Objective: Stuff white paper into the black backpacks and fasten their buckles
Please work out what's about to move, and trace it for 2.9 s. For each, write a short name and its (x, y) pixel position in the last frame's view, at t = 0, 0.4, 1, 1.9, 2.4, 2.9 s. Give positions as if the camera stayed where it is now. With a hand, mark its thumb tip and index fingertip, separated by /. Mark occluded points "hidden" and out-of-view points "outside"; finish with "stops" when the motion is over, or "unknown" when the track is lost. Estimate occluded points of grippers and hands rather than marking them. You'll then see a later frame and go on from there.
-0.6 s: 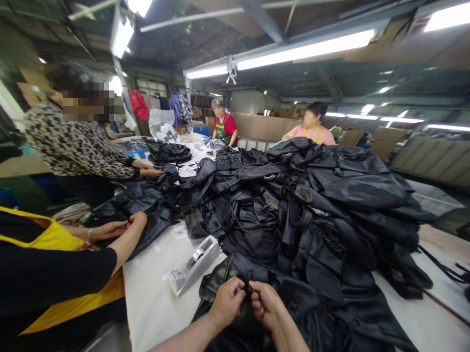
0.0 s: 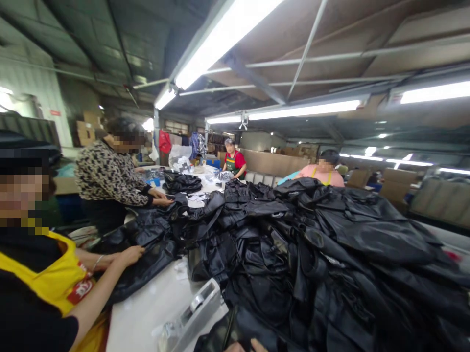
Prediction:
black leather backpack: (257, 334) (262, 347) outside stops

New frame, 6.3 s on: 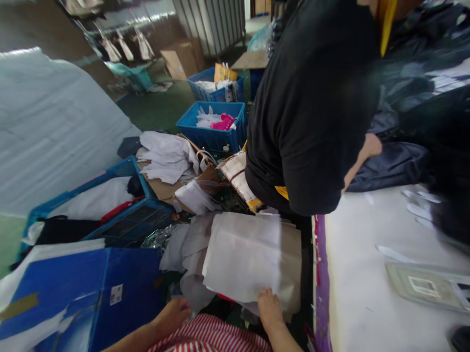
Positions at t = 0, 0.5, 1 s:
left hand: (187, 314)/(185, 315) (181, 305)/(179, 308) (261, 309)/(274, 259)
right hand: (266, 299)/(260, 298) (261, 305)/(262, 301) (299, 342)/outside

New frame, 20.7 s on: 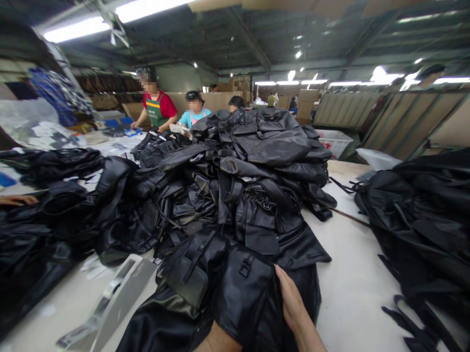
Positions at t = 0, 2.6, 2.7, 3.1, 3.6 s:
black leather backpack: (224, 298) (208, 326) (209, 326) (215, 318) (204, 339)
right hand: (278, 268)/(270, 262) (266, 272)/(263, 265) (265, 271)/(262, 263) (264, 270)/(264, 262) (244, 292)/(263, 278)

